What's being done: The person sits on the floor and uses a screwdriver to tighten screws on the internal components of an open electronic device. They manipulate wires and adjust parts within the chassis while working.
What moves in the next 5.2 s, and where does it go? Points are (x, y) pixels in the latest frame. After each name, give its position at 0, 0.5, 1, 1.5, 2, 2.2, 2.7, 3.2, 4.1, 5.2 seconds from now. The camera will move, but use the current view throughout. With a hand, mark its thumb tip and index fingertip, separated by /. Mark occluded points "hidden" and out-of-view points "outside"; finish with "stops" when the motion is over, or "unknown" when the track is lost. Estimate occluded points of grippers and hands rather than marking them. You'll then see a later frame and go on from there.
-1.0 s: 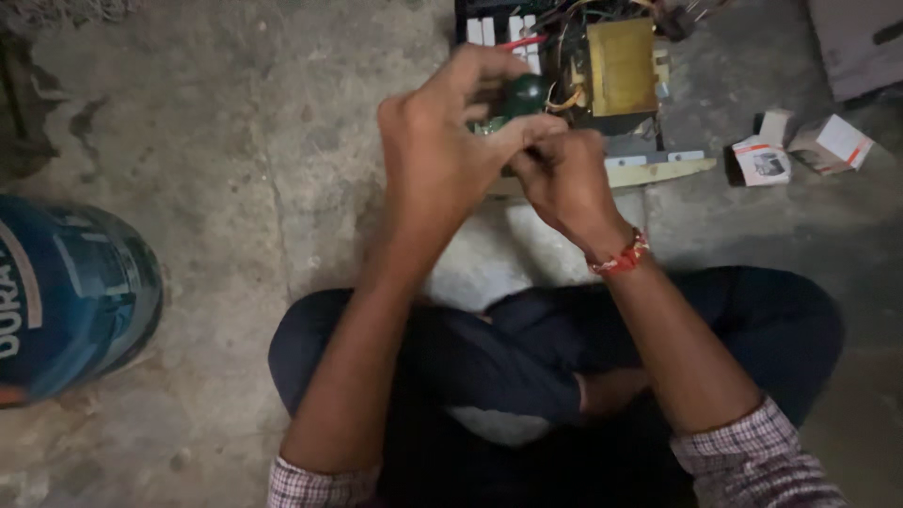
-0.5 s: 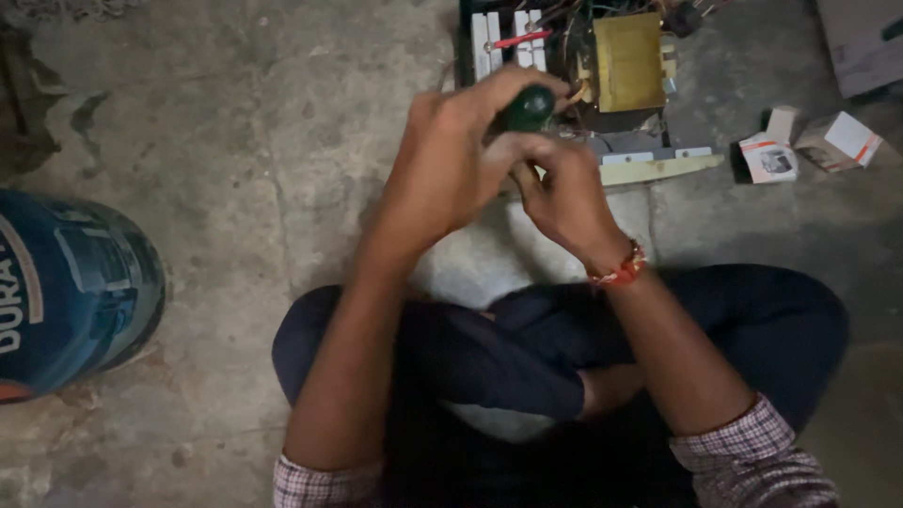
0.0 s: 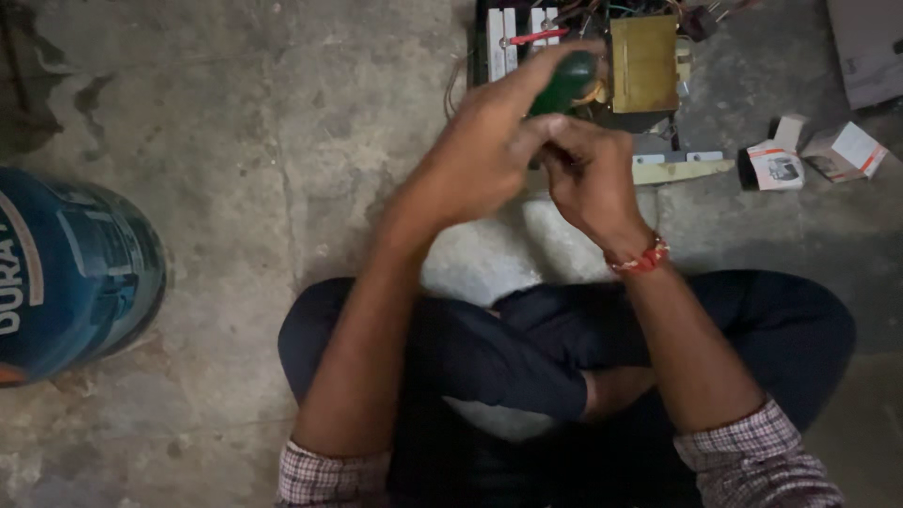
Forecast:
green-handled screwdriver with yellow shaft: (553, 96) (552, 105) (553, 92) (555, 99) (563, 99) (582, 86) (533, 93) (549, 94) (538, 70) (548, 105)
left hand: (562, 127)/(589, 57) (591, 123)/(552, 68) (577, 108)/(581, 45) (584, 116)/(591, 42) (601, 102)/(574, 51) (567, 103)/(602, 48) (588, 84)/(527, 51) (595, 92)/(557, 52) (591, 81)/(519, 37) (481, 156)/(486, 156)
right hand: (545, 155)/(536, 148) (530, 153)/(537, 150) (541, 156)/(538, 160) (534, 145)/(531, 143) (525, 143)/(534, 133) (523, 147)/(530, 142) (515, 145)/(527, 146) (526, 149)/(536, 146) (516, 152)/(523, 141) (514, 147)/(509, 130)

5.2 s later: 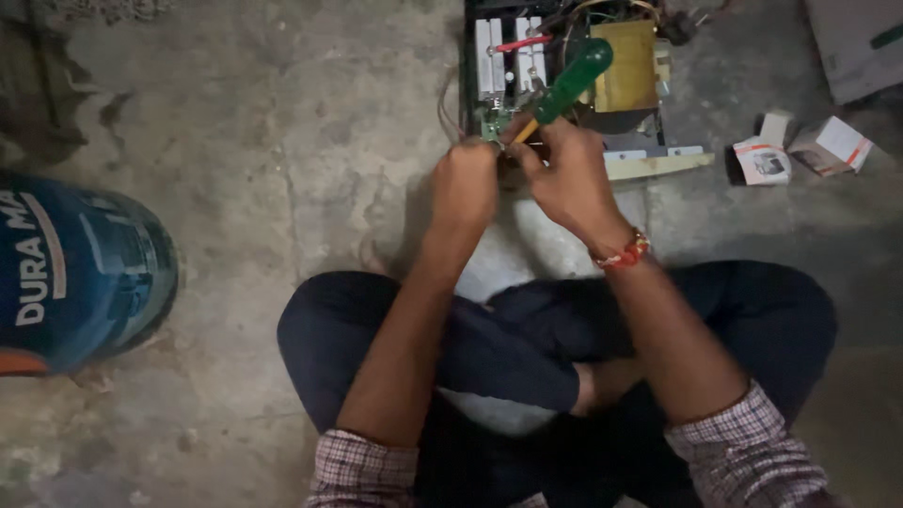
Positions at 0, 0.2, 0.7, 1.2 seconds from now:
green-handled screwdriver with yellow shaft: (549, 107) (564, 108) outside outside
left hand: (486, 160)/(491, 160) (481, 164)/(487, 153) (564, 218)/(564, 219) (584, 209)/(586, 209)
right hand: (517, 147)/(512, 132) (525, 139)/(519, 125) (843, 109)/(877, 87) outside

